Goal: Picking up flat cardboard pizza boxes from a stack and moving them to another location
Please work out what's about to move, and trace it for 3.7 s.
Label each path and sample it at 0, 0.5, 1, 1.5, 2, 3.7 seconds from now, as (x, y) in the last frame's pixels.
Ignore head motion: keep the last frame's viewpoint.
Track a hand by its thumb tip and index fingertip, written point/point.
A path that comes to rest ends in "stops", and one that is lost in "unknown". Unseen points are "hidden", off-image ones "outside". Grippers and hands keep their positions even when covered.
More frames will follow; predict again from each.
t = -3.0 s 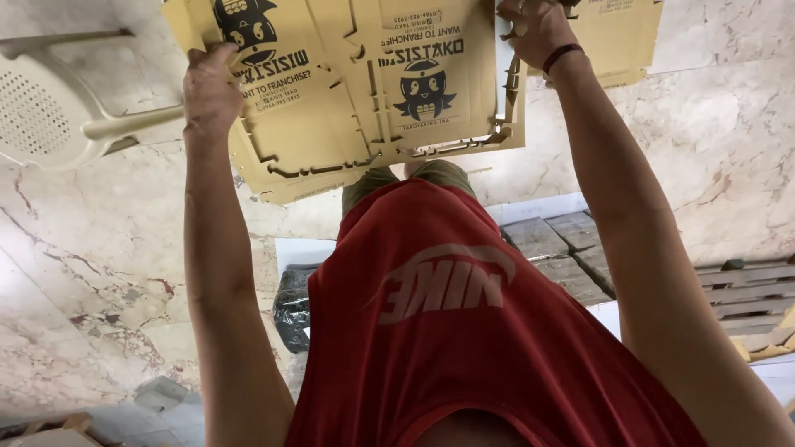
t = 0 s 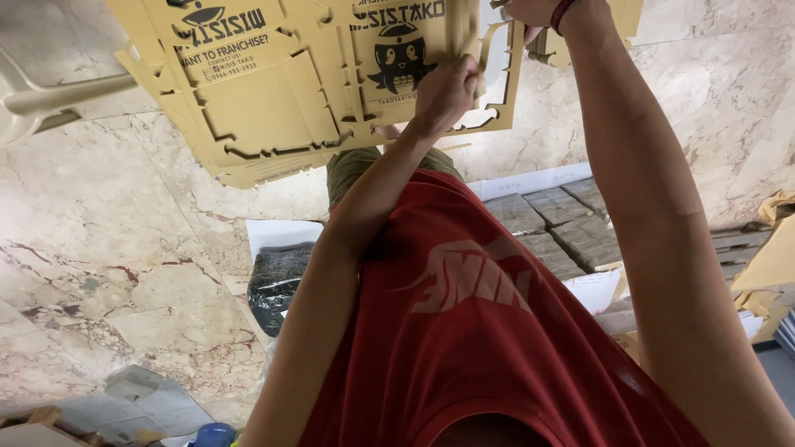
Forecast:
die-cut cardboard scrap frame: hidden hidden (338, 21) (340, 10) (348, 19) outside
bunch of flat printed box blanks: (224, 56) (224, 56) (218, 79) (232, 73) (234, 73) (230, 67)
left hand: (469, 67)/(477, 80) (395, 74)/(424, 44) (179, 83)/outside (186, 83)/(176, 15) (192, 81)/(179, 33) outside

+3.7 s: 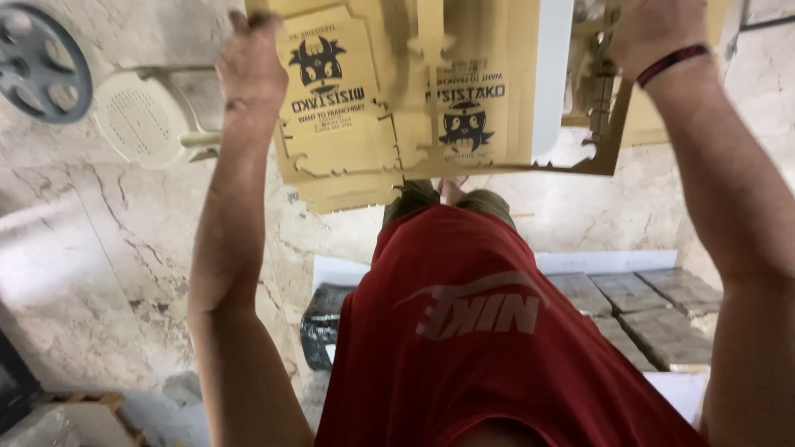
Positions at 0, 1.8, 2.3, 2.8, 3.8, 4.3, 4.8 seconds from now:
die-cut cardboard scrap frame: (432, 50) outside outside outside stops
bunch of flat printed box blanks: (333, 109) (333, 109) (333, 109) (333, 109) (337, 143) (319, 146) (359, 166)
left hand: (251, 55)/(271, 16) outside outside outside (326, 203)/(320, 199) (309, 211)/(308, 205) (360, 229)/(358, 223)

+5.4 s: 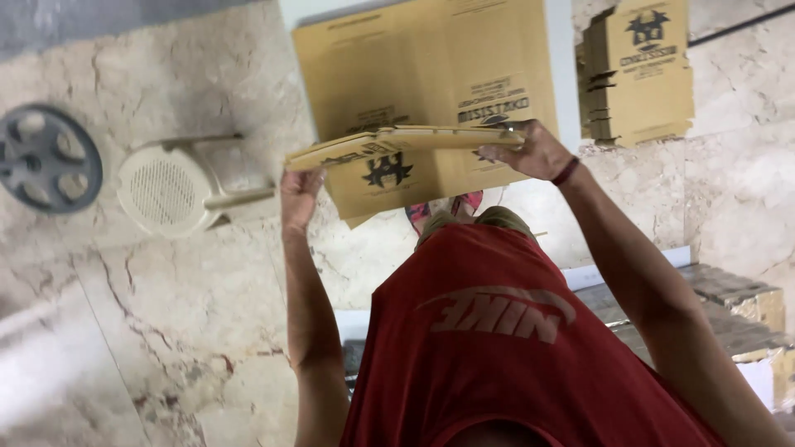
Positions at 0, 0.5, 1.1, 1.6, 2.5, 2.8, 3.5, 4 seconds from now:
bunch of flat printed box blanks: (400, 140) (433, 131) (673, 90) (643, 71) stops
large printed die-cut cardboard sheets: (429, 87) (429, 87) (429, 87) (429, 87) (429, 87) (428, 99) (424, 103) (424, 97)
left hand: (325, 170)/(312, 152) (353, 156)/(347, 141) (651, 7)/outside (639, 12)/outside (626, 65)/(636, 38) (364, 173)/(335, 167) (351, 184)/(343, 182) (347, 188)/(342, 184)
right hand: (483, 157)/(485, 143) (538, 133)/(543, 133) (696, 140)/(684, 151) (665, 119)/(690, 129) (689, 99)/(666, 104) (553, 160)/(555, 156) (547, 158)/(552, 160) (544, 157)/(556, 156)

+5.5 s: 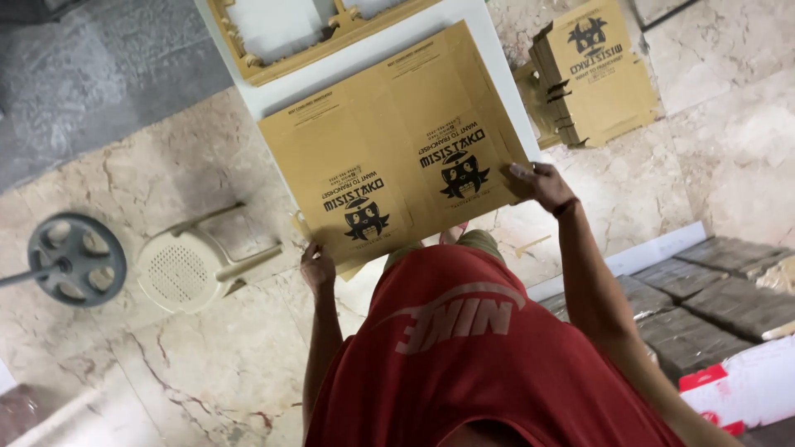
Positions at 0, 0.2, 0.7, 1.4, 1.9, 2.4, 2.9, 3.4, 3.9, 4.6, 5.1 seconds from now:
large printed die-cut cardboard sheets: (395, 147) (391, 150) (397, 150) (405, 184) (393, 175) (390, 174) (394, 169) (394, 170) (397, 172) (397, 170) (396, 162)
left hand: (324, 247)/(317, 239) (326, 249)/(321, 244) (325, 249)/(307, 258) (347, 299)/(334, 294) (455, 228)/(446, 188) (482, 216)/(496, 176) (474, 206)/(497, 177) (474, 208)/(500, 179) (475, 207)/(502, 185) (493, 182)/(485, 128) (466, 160)/(483, 120)
right hand: (505, 169)/(508, 171) (501, 170)/(503, 175) (513, 167)/(512, 166) (511, 207)/(512, 210) (502, 228)/(510, 233) (499, 223)/(496, 229) (498, 223)/(496, 227) (503, 212)/(502, 224) (501, 215)/(497, 229) (512, 201)/(517, 214) (507, 160)/(505, 184)

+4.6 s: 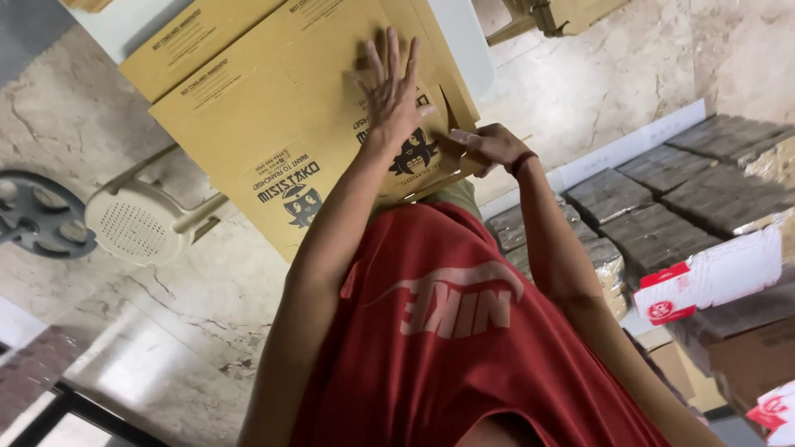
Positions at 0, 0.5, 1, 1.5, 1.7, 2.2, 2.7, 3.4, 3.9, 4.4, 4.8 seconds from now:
large printed die-cut cardboard sheets: (313, 112) (308, 102) (309, 107) (314, 106) (312, 106) (309, 112) (301, 106) (312, 119) (317, 110) (341, 121) (332, 132)
left hand: (438, 108)/(416, 39) (401, 84)/(416, 24) (428, 59)/outside (432, 68)/(379, 5) (423, 79)/(378, 12) (402, 84)/(378, 13) (389, 84)/(380, 8) (415, 51)/(406, 10) (370, 85)/(374, 40) (339, 204)/(324, 166) (369, 204)/(337, 147)
right hand: (454, 138)/(465, 150) (439, 92)/(443, 121) (437, 77)/(436, 95) (446, 61)/(441, 91) (443, 60)/(441, 92) (435, 37)/(441, 77) (409, 38)/(430, 63) (400, 28)/(436, 51) (531, 86)/(518, 91) (386, 216)/(389, 210) (356, 215)/(368, 220)

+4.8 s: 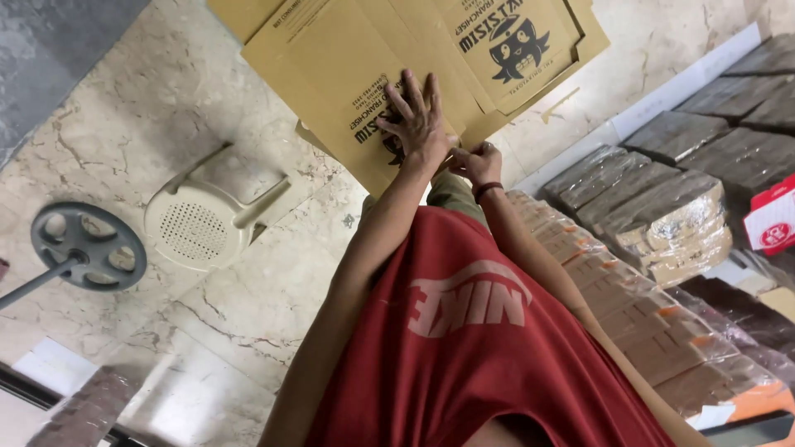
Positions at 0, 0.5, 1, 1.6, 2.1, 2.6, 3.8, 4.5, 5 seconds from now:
large printed die-cut cardboard sheets: (422, 56) (427, 49) (433, 47) (445, 72) (418, 52) (401, 7) (399, 12) (405, 14) (414, 14)
left hand: (461, 140)/(429, 72) (440, 130)/(430, 68) (435, 111)/(463, 42) (401, 153)/(386, 87) (376, 125)/(340, 91) (331, 121)/(352, 141) (317, 124)/(346, 128) (337, 115)/(352, 114) (330, 107)/(354, 113)
right hand: (452, 149)/(467, 152) (476, 128)/(468, 133) (469, 95)/(457, 98) (415, 189)/(405, 182) (394, 171)/(390, 187) (390, 166)/(426, 168) (326, 114)/(368, 122) (328, 104)/(351, 114) (349, 113)/(371, 116)

